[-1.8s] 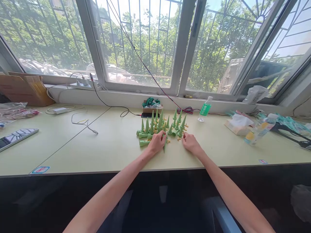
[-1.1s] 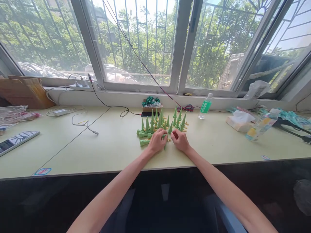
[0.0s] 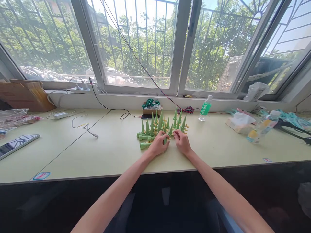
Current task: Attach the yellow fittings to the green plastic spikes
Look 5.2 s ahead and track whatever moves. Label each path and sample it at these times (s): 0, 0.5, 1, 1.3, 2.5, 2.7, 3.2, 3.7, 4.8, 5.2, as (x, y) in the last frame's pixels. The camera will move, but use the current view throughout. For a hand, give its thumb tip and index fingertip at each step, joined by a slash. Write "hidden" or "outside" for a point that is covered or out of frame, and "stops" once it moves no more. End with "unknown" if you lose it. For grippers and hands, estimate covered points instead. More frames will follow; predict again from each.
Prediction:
right hand: (174, 133)/(173, 135) (174, 134)/(172, 135) (174, 134)/(173, 136) (172, 136)/(171, 137) (170, 137)/(171, 140) (170, 138)/(171, 139) (170, 138)/(170, 140) (170, 138)/(171, 142) (169, 139)/(170, 139) (170, 138)/(170, 139)

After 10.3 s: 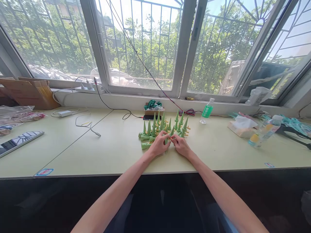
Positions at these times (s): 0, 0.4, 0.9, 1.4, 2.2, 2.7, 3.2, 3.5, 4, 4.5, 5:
green plastic watering spike: (166, 142) (166, 142) (167, 141) (167, 142) (170, 139) (171, 135) stops
green plastic watering spike: hidden hidden hidden hidden hidden hidden (176, 136) (176, 136) (175, 139) (175, 140) (174, 143)
right hand: (172, 139)/(171, 141) (172, 139)/(172, 142) (172, 139)/(171, 143) (172, 138)/(171, 142) (176, 134)/(177, 140) (175, 135)/(177, 141) (178, 137)/(177, 135) (177, 139)/(177, 134) (176, 141)/(177, 138) (174, 141)/(174, 138) (171, 144)/(172, 144)

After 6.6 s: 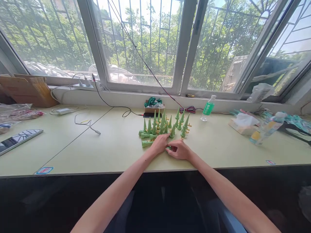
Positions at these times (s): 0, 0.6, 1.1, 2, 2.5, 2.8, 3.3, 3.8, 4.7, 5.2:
green plastic watering spike: (172, 148) (170, 147) (170, 143) (170, 141) (169, 140) stops
left hand: (166, 140)/(172, 134) (165, 137)/(170, 134) (165, 134)/(168, 133) (172, 133)/(173, 138) (172, 134)/(173, 134) (170, 137)/(175, 132) (170, 139)/(171, 126) (169, 136)/(171, 135) stops
right hand: (169, 150)/(171, 153) (167, 147)/(167, 149) (168, 143)/(167, 143) (170, 142)/(168, 140) (173, 141)/(171, 136) (181, 134)/(180, 134) (180, 138)/(181, 139) (177, 137)/(177, 140) (177, 136)/(176, 139) (175, 136)/(175, 133)

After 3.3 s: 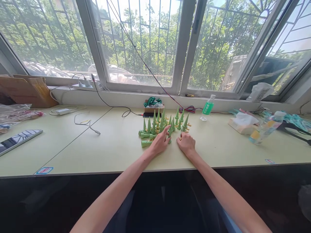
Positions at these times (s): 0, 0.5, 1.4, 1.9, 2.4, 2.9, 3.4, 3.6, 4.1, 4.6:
left hand: (169, 138)/(171, 126) (169, 136)/(170, 135) (170, 136)/(169, 135) (168, 136)/(169, 135) (168, 134)/(169, 132) (168, 135)/(170, 134) (168, 135)/(169, 136) stops
right hand: (180, 138)/(181, 138) (177, 137)/(176, 139) (176, 135)/(176, 139) (175, 135)/(174, 132) (174, 136)/(173, 136) (173, 137)/(172, 138) (172, 138)/(172, 140) (172, 138)/(171, 140) (172, 138)/(171, 137) (172, 138)/(171, 136)

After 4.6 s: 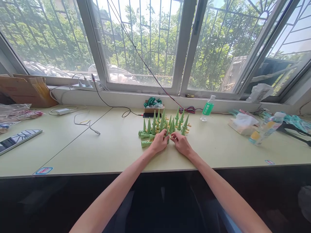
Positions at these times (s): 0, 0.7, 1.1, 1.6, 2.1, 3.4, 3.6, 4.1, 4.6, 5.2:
left hand: (169, 136)/(169, 137) (170, 138)/(169, 138) (169, 137)/(169, 137) (169, 139)/(170, 137) (169, 138)/(169, 138) (168, 130)/(168, 136) (168, 129)/(170, 134) (171, 133)/(171, 131) (172, 137)/(171, 131) (172, 137)/(169, 132)
right hand: (172, 138)/(170, 137) (173, 137)/(170, 138) (170, 139)/(169, 138) (171, 139)/(168, 140) (171, 138)/(170, 141) (174, 135)/(174, 140) stops

